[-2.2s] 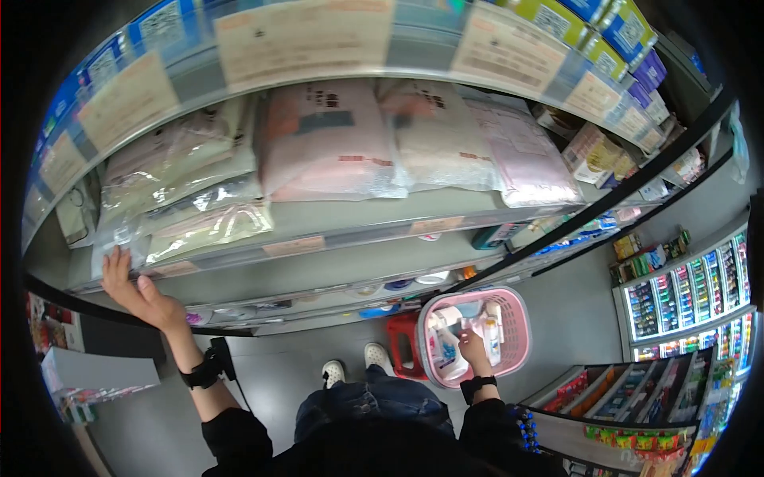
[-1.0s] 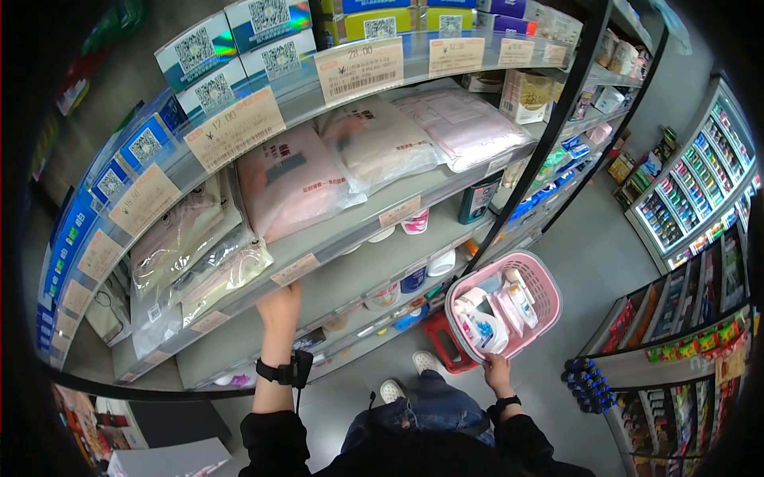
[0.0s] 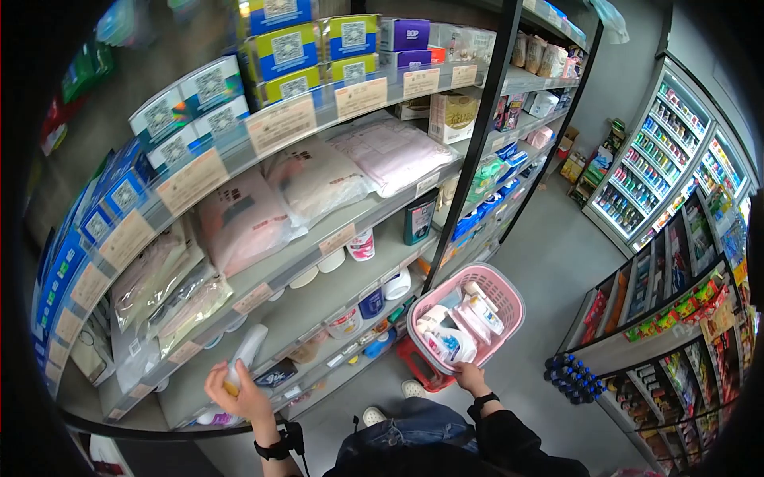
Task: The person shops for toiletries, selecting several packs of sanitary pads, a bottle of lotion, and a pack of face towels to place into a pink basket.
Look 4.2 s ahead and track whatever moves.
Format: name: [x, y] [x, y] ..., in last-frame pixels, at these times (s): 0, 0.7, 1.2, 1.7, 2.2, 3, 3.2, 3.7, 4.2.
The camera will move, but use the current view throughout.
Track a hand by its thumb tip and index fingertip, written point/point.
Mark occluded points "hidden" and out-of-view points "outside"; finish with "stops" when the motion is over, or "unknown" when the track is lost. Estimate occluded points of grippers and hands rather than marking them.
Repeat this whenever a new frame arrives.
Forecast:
white bottle with gold cap: [245, 357] [406, 335] [477, 308] [474, 313] [480, 315] stops
slim white bottle with blue cap: hidden hidden hidden hidden hidden hidden hidden [222, 343] [398, 339]
left hand: [236, 364]/[227, 369] [414, 329]/[401, 320] [361, 385]/[355, 380] [335, 376]/[323, 368] [247, 318]/[212, 310] [218, 305]/[206, 304] [223, 304]/[204, 304] [235, 326]/[196, 343] [406, 352]/[364, 336]
right hand: [456, 372]/[455, 365] [415, 353]/[407, 312] [474, 314]/[481, 297] [476, 333]/[484, 314] [481, 347]/[483, 338] [478, 347]/[479, 342] [479, 347]/[480, 342] [479, 343]/[480, 340] [445, 345]/[432, 314]

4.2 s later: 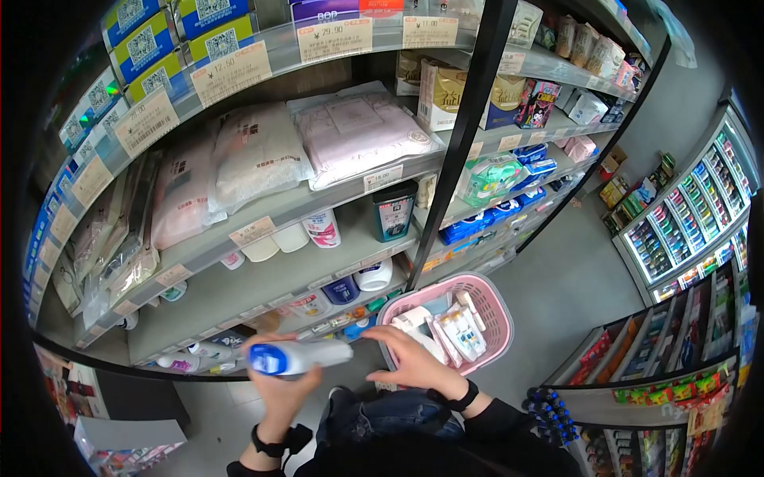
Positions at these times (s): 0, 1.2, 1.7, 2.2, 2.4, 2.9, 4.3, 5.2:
slim white bottle with blue cap: [297, 357] [438, 335] [436, 335] [437, 340] stops
bunch of packaged face towels: [116, 244] [116, 244] [116, 244] [116, 244] [116, 244] [116, 244] [116, 244] [118, 311]
left hand: [317, 368]/[273, 339] [259, 389]/[253, 385] [213, 357]/[179, 333] [193, 360]/[167, 339] [175, 360]/[154, 339] [187, 361]/[159, 340] [183, 360]/[160, 341] [147, 370]/[147, 342]
right hand: [373, 371]/[367, 334] [440, 352]/[451, 336] [442, 351]/[454, 339] [421, 352]/[434, 344] [378, 361]/[388, 355] [321, 390]/[326, 381] [149, 312]/[124, 302] [151, 359]/[132, 355]

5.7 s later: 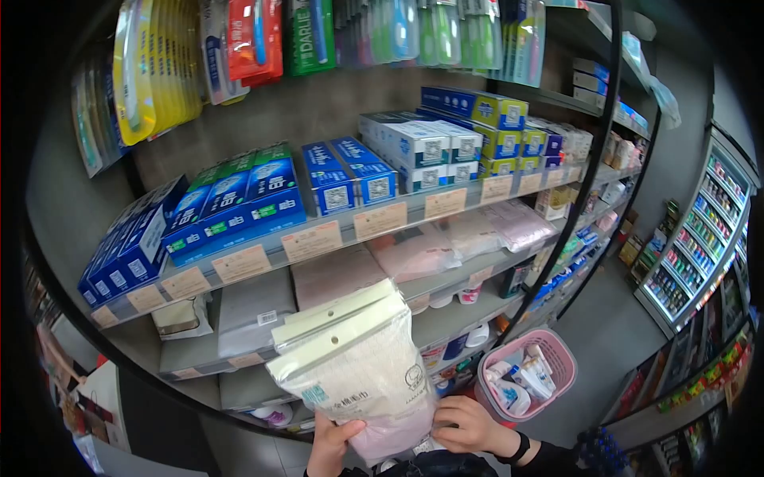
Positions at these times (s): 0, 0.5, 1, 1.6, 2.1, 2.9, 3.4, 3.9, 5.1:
bunch of packaged face towels: [358, 376] [430, 412] [514, 378] [535, 347] [534, 348] [524, 354] [528, 351] stops
left hand: [363, 426]/[347, 382] [414, 448]/[405, 415] [478, 405]/[477, 392] [477, 394]/[468, 385] [455, 415]/[446, 406] [452, 415]/[442, 407] [420, 442]/[410, 434] [375, 425]/[368, 418] [333, 423]/[320, 410]
right hand: [440, 432]/[438, 428] [446, 454]/[472, 395] [531, 381]/[528, 369] [534, 347]/[555, 357] [535, 347]/[560, 354] [513, 347]/[518, 342] [515, 350]/[518, 345] [491, 378]/[491, 374] [433, 414]/[431, 405]

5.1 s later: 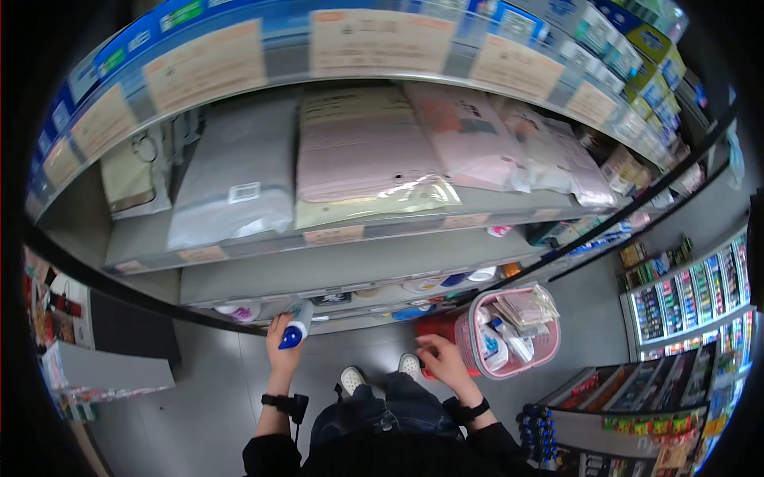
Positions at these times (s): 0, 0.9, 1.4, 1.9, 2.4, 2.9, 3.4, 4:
large white shampoo bottle with blue cap: [297, 324] [472, 343] [507, 334] [488, 325] stops
left hand: [305, 335]/[293, 318] [429, 349]/[429, 331] [372, 342]/[369, 328] [364, 349]/[358, 338] [340, 321]/[322, 279] [334, 322]/[316, 281] [330, 326]/[317, 281] [328, 330]/[316, 284]
right hand: [421, 353]/[421, 342] [487, 345]/[503, 341] [513, 335]/[522, 322] [485, 322]/[498, 309] [473, 348]/[478, 337] [469, 355]/[475, 347] [461, 361]/[468, 354] [459, 364]/[465, 355]

